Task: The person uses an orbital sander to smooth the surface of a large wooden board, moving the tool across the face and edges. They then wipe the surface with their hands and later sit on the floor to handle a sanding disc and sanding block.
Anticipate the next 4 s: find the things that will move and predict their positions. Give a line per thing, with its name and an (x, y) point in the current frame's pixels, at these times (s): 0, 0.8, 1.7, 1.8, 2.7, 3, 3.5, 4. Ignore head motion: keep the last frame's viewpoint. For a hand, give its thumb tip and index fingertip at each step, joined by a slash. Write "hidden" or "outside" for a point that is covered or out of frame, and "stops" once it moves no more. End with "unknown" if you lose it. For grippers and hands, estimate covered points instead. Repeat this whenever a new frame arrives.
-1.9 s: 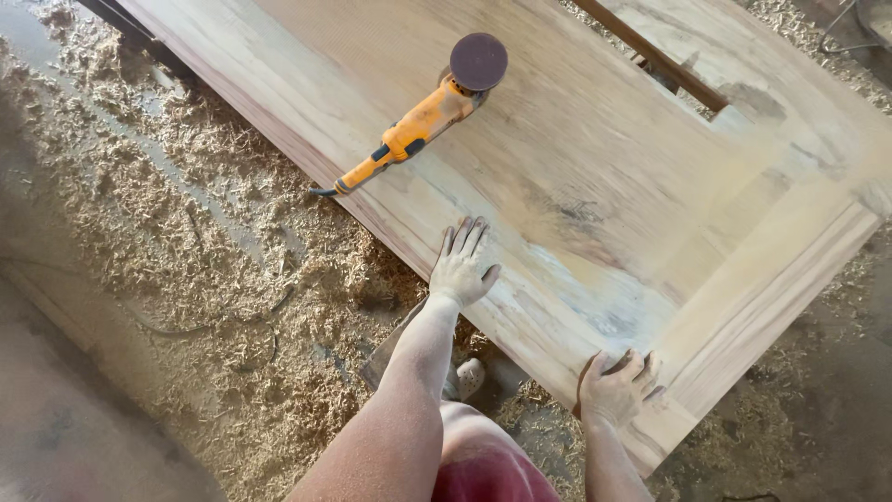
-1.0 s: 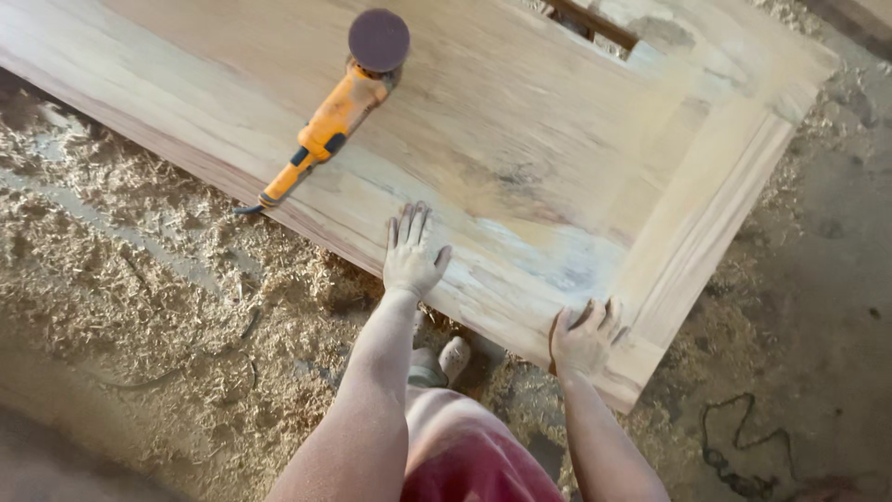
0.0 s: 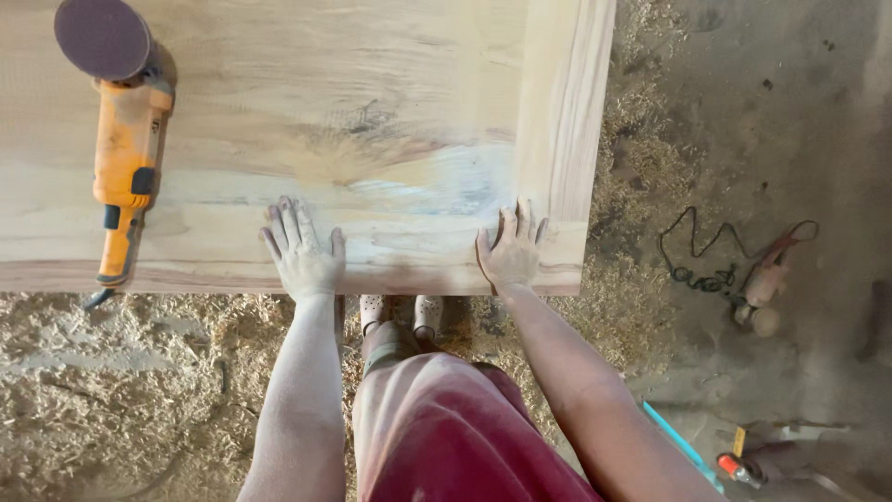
left hand: (337, 230)/(293, 198) (336, 225)/(291, 193) (205, 83)/(116, 36) (214, 93)/(122, 46) (441, 250)/(422, 205) (451, 251)/(430, 202) (440, 247)/(419, 198) (439, 247)/(419, 196)
right hand: (483, 230)/(506, 208) (481, 225)/(503, 203) (489, 227)/(512, 205) (490, 229)/(513, 206) (530, 287)/(504, 222) (461, 232)/(486, 207) stops

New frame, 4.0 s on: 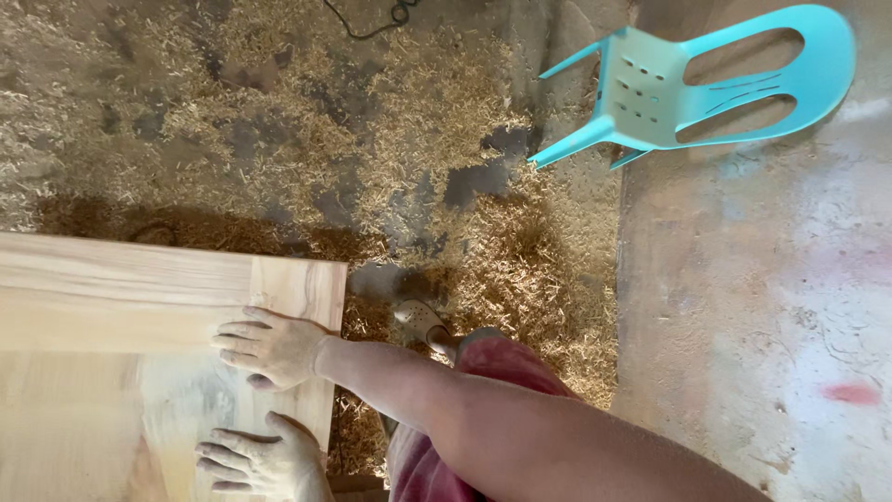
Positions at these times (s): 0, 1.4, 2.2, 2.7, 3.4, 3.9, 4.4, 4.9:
orange sander with purple disc: outside outside outside outside outside (538, 345) (702, 272) (592, 267)
left hand: (269, 409)/(206, 432) (264, 389)/(210, 411) outside outside outside (551, 408)/(550, 411) (524, 419)/(513, 385) (465, 419)/(454, 428)
right hand: (250, 387)/(225, 352) (244, 361)/(206, 324) (248, 383)/(210, 338) (259, 395)/(218, 360) (415, 389)/(401, 353) (545, 302)/(475, 337) (687, 247)/(640, 242) (579, 243)/(545, 253)

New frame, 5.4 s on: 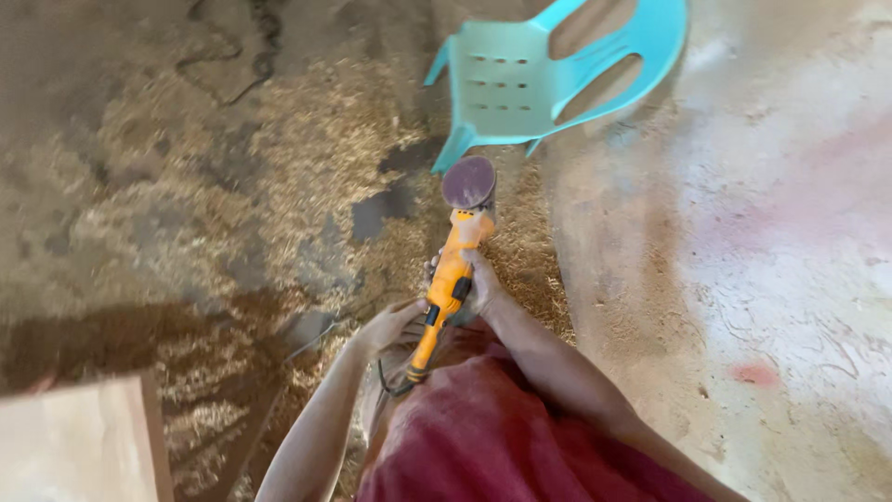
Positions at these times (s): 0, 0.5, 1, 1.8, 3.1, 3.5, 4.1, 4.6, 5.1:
orange sander with purple disc: (456, 265) (514, 154) (507, 203) (440, 212) (484, 190) stops
left hand: (422, 304)/(434, 305) (510, 195)/(490, 191) (459, 218)/(448, 206) (435, 95)/(467, 109) (315, 116)/(334, 126) (323, 25)/(317, 41) outside outside outside
right hand: (464, 249)/(440, 248) (501, 147)/(497, 154) (504, 199)/(495, 203) (482, 185)/(476, 187) (387, 137)/(395, 149) (352, 11)/(359, 22) outside outside outside

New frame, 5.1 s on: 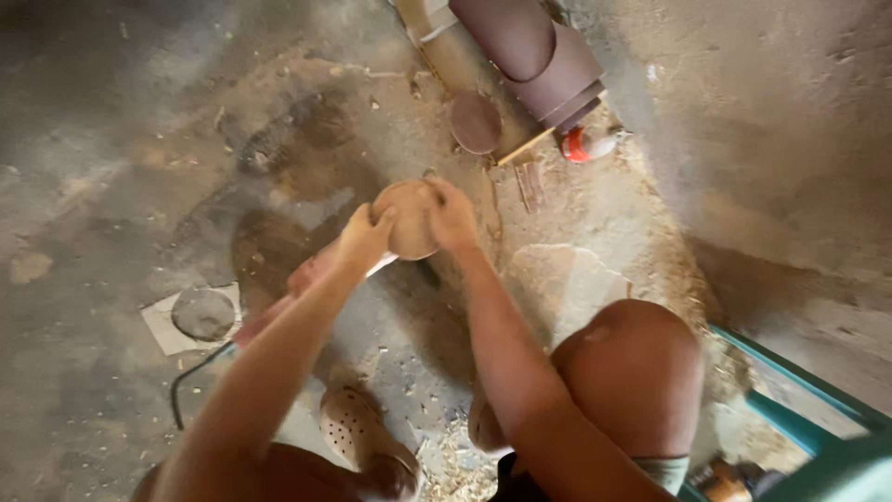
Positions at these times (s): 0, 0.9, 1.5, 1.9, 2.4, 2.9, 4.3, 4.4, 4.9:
dusty red sander: (323, 271) (339, 260) (263, 326) stops
sanding disc with printed back: (475, 123) (482, 120) (417, 128) (393, 178) (384, 201) (396, 191) (371, 151) (367, 149) (345, 169)
left hand: (402, 199)/(386, 197) (445, 223)/(417, 182) (401, 191)/(407, 192) (382, 229)/(394, 227) (344, 254)/(361, 237) (339, 239)/(347, 231) (368, 205)/(371, 203) (363, 219)/(373, 212) (304, 204)/(334, 179)
right hand: (417, 182)/(417, 166) (471, 134)/(485, 108) (458, 141)/(436, 125) (432, 219)/(412, 216) (426, 242)/(404, 237) (432, 224)/(416, 210) (417, 209)/(412, 206) (415, 215)/(410, 210) (414, 218)/(408, 206)

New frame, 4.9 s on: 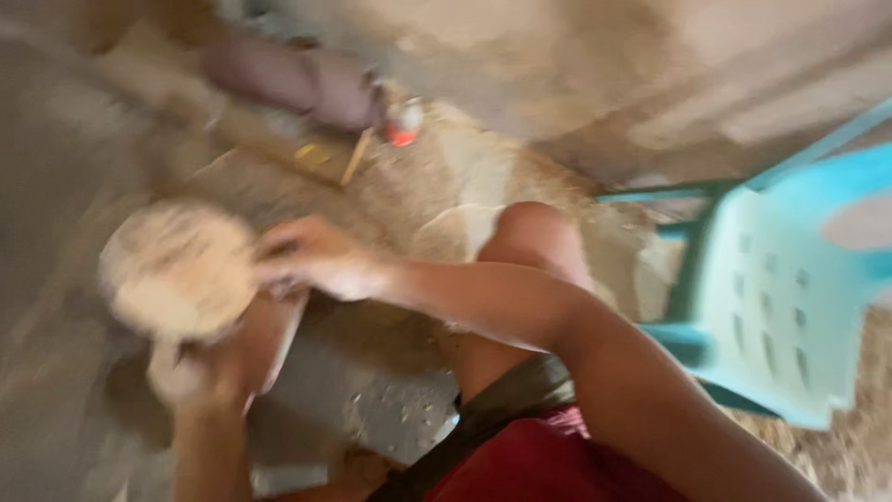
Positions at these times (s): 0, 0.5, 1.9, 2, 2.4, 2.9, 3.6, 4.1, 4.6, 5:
sanding disc with printed back: (180, 271) (217, 260) (247, 283) (244, 272) (234, 308) (222, 382) (109, 240) (225, 246) (315, 251) (188, 300)
glue bottle with red label: (404, 124) (404, 124) (404, 124) (404, 124) (404, 124) (397, 119) (339, 253) (380, 298) (424, 345) (371, 269)
left hand: (167, 323)/(186, 286) (204, 302)/(215, 280) (262, 313)/(218, 278) (236, 299)/(234, 275) (222, 326)/(219, 309) (194, 402)/(200, 386) (156, 325)/(111, 278) unknown
right hand: (264, 271)/(256, 265) (282, 269)/(270, 277) (285, 255)/(286, 252) (282, 251)/(280, 247) (303, 214)/(302, 215) (372, 121)/(407, 97) (331, 252)/(322, 241) unknown

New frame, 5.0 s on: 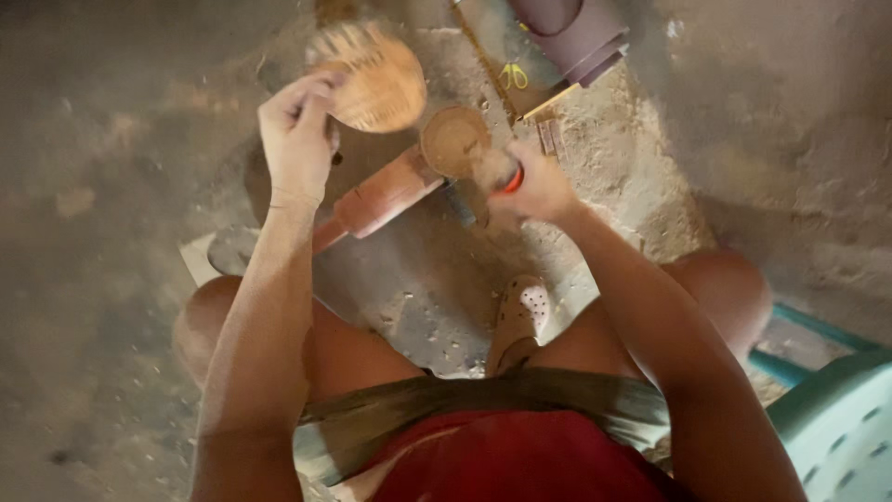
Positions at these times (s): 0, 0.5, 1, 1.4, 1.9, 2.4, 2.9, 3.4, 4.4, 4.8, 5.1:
sanding disc with printed back: (367, 79) (328, 110) (348, 115) (351, 118) (349, 122) (352, 104) (339, 75) (335, 66) (360, 21) (452, 0) (481, 17)
glue bottle with red label: (507, 176) (497, 120) (496, 123) (500, 125) (495, 119) (502, 118) (507, 116) (512, 96) (477, 130) (500, 127) (506, 132)
left hand: (323, 89)/(337, 73) (305, 121)/(281, 63) (323, 119)/(313, 81) (324, 123)/(323, 93) (325, 115)/(328, 110) (321, 99)/(324, 89) (304, 80)/(307, 72) (298, 76)/(304, 75) (323, 57)/(322, 43) (413, 18)/(415, 9) (448, 33)/(450, 27)
right hand: (489, 201)/(500, 160) (510, 132)/(498, 93) (507, 134)/(500, 101) (506, 135)/(505, 106) (503, 132)/(497, 96) (510, 129)/(505, 96) (515, 141)/(508, 88) (514, 121)/(512, 69) (475, 165)/(470, 104) (491, 160)/(493, 95) (498, 170)/(505, 109)

